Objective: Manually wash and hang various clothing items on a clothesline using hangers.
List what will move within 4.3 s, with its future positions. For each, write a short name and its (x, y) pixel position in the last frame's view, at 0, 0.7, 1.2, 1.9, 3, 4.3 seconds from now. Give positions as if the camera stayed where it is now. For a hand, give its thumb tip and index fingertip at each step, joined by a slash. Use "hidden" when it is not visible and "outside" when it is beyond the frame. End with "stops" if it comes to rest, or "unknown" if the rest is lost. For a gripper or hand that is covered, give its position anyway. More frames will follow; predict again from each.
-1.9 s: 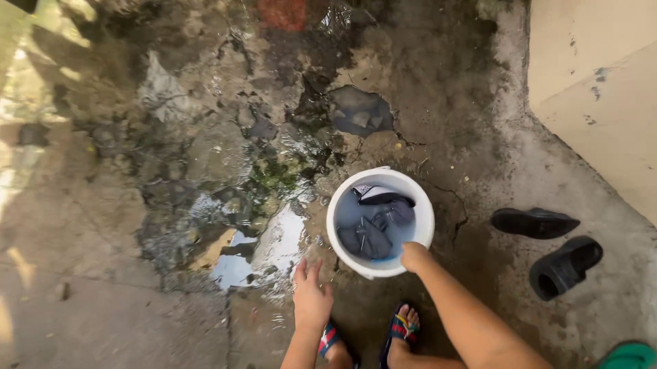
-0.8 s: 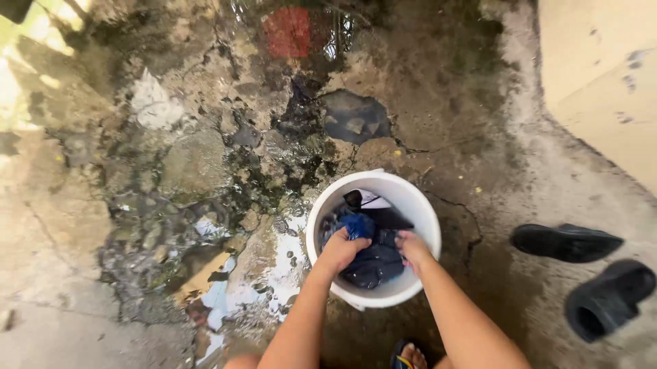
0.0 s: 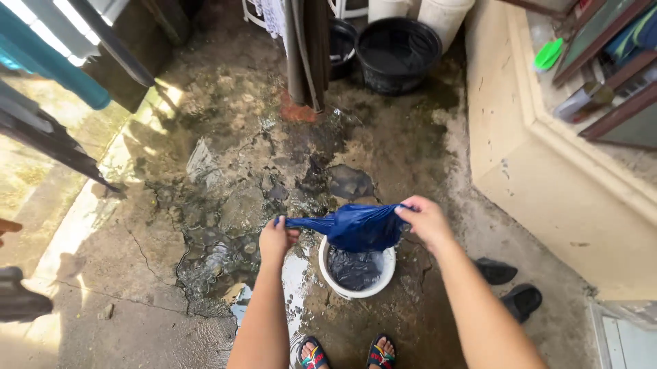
blue tank top: (359, 227) (360, 198) (372, 220) (354, 208) (348, 215) (352, 203)
left hand: (284, 215)/(288, 217) (370, 175)/(352, 144) (356, 208)/(350, 201) (328, 177)/(335, 176) (303, 187)/(346, 187) (358, 170)/(364, 187)
right hand: (397, 212)/(399, 210) (370, 140)/(370, 138) (400, 166)/(403, 168) (377, 201)/(352, 204) (389, 192)/(354, 192) (344, 189)/(347, 195)

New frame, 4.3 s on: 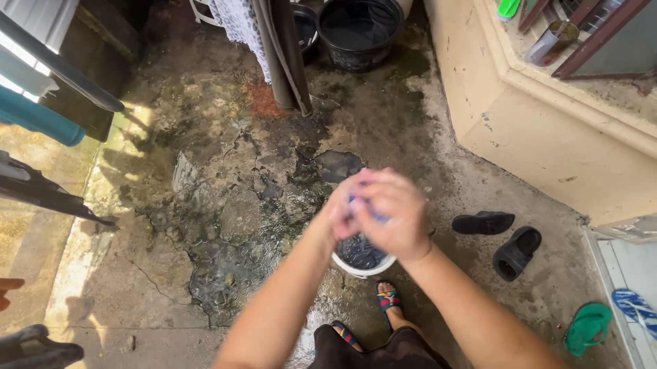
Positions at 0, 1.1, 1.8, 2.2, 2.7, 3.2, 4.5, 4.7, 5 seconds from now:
blue tank top: (368, 207) hidden (256, 224) (183, 207) (233, 267) (193, 282) (152, 324) (162, 284) (123, 272)
left hand: (362, 170)/(373, 186) (390, 179)/(375, 187) (227, 240)/(202, 205) (53, 293)/(42, 278) (126, 194)/(125, 179) (98, 356)/(81, 347) (64, 234)/outside (75, 227)/(51, 222) (23, 207)/(57, 200)
right hand: (361, 198)/(366, 203) (345, 244)/(347, 240) (242, 172)/(240, 172) (265, 95)/(271, 103) (180, 201)/(164, 187) (256, 58)/(253, 72) outside outside unknown

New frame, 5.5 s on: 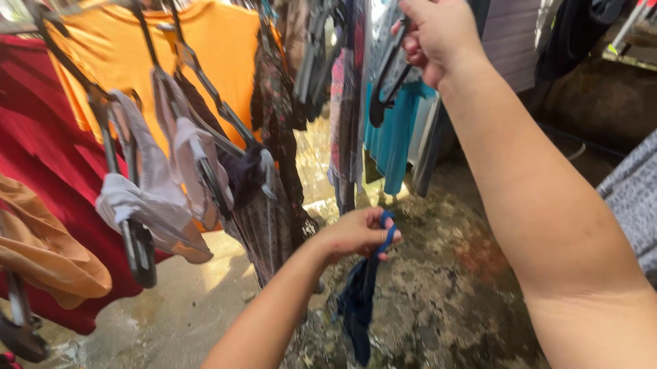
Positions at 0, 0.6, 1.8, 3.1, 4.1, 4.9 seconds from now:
blue tank top: (359, 302) (367, 332) (459, 322) hidden hidden (528, 268)
black plastic hanger: (390, 70) (408, 268) (550, 215) hidden hidden hidden
left hand: (398, 236)/(386, 231) (406, 261)/(386, 243) (463, 198)/(469, 186) (583, 267)/(590, 234) outside outside
right hand: (402, 3)/(405, 14) (409, 236)/(406, 245) (582, 241)/(558, 245) unknown

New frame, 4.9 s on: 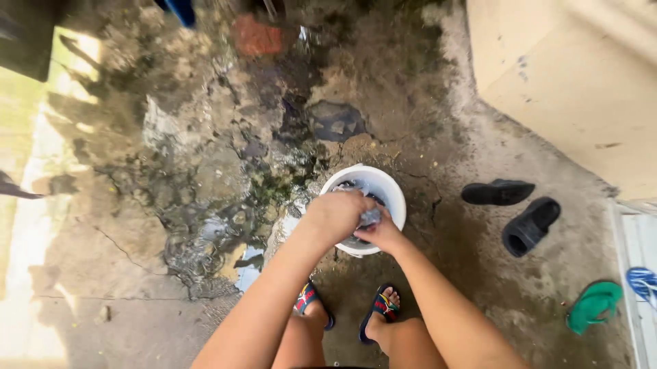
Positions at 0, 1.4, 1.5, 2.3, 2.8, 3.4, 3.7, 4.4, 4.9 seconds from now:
black and gray floral camisole: (366, 214) (359, 194) (360, 197) (370, 188) (376, 201) (382, 201) (392, 168) (412, 230) (326, 154)
left hand: (359, 213)/(367, 210) (326, 152)/(337, 144) (326, 162)/(340, 154) (327, 170)/(349, 156) (356, 182)/(359, 163) (378, 199)/(374, 181) (406, 143)/(419, 170) (401, 229)/(393, 218) (263, 90)/(293, 114)
right hand: (358, 231)/(369, 202) (412, 187)/(367, 180) (404, 182)/(361, 176) (430, 158)/(397, 152) (421, 209)/(414, 145) (425, 167)/(407, 157) (322, 246)/(325, 254) (292, 247)/(288, 238) (379, 147)/(378, 153)

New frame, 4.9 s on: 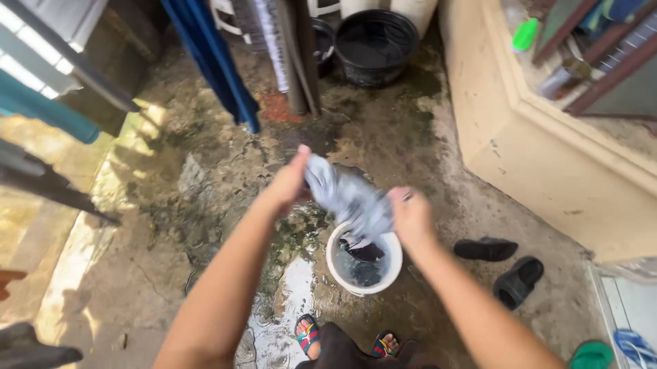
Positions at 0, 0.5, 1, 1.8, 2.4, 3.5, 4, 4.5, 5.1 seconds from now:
black and gray floral camisole: (351, 199) (312, 167) (259, 219) (226, 213) (214, 248) (27, 275) outside (184, 249) (240, 229)
black plastic hanger: hidden hidden hidden hidden hidden hidden outside (209, 51) (203, 147)
left hand: (313, 153)/(328, 171) (245, 179)/(255, 163) (147, 171)/(148, 157) (119, 183)/(129, 188) (126, 130)/(162, 136) outside outside (38, 209)/(31, 174) (140, 164)/(146, 153)
right hand: (390, 195)/(389, 199) (373, 71)/(362, 89) (288, 111)/(282, 121) outside/(320, 18) (146, 154)/(135, 139) unknown

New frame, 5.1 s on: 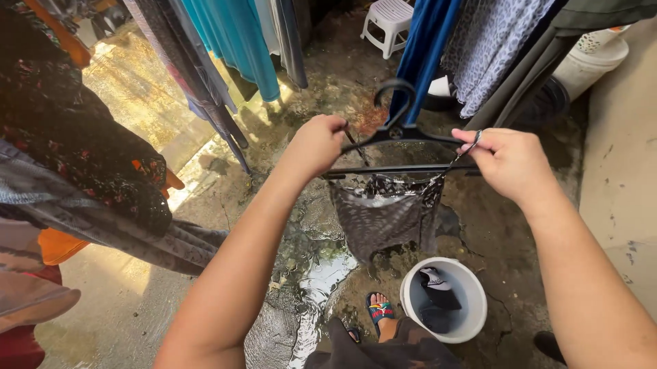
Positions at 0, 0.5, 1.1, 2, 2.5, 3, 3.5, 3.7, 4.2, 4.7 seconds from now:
black and gray floral camisole: (387, 217) (360, 236) (362, 199) outside outside outside hidden hidden hidden hidden
black plastic hanger: (396, 138) (409, 124) (430, 43) outside hidden hidden hidden hidden hidden hidden
dark garment with white panel: (438, 288) (438, 288) (438, 288) (438, 288) (438, 288) (438, 288) (438, 288) (443, 282) (452, 290) (460, 299)
left hand: (339, 132)/(342, 125) (339, 112)/(339, 107) (355, 42)/outside (432, 22)/outside (443, 109)/(437, 71) (399, 299)/(397, 298) (406, 310)/(398, 305) (405, 308)/(401, 307) (440, 305)/(436, 290) (435, 327)/(446, 309)
right hand: (473, 148)/(458, 134) (481, 149)/(467, 144) (481, 95)/(458, 83) outside outside (446, 329)/(445, 323) (417, 320)/(436, 313) (429, 313)/(443, 310) (447, 316)/(446, 312) (462, 315)/(459, 311)

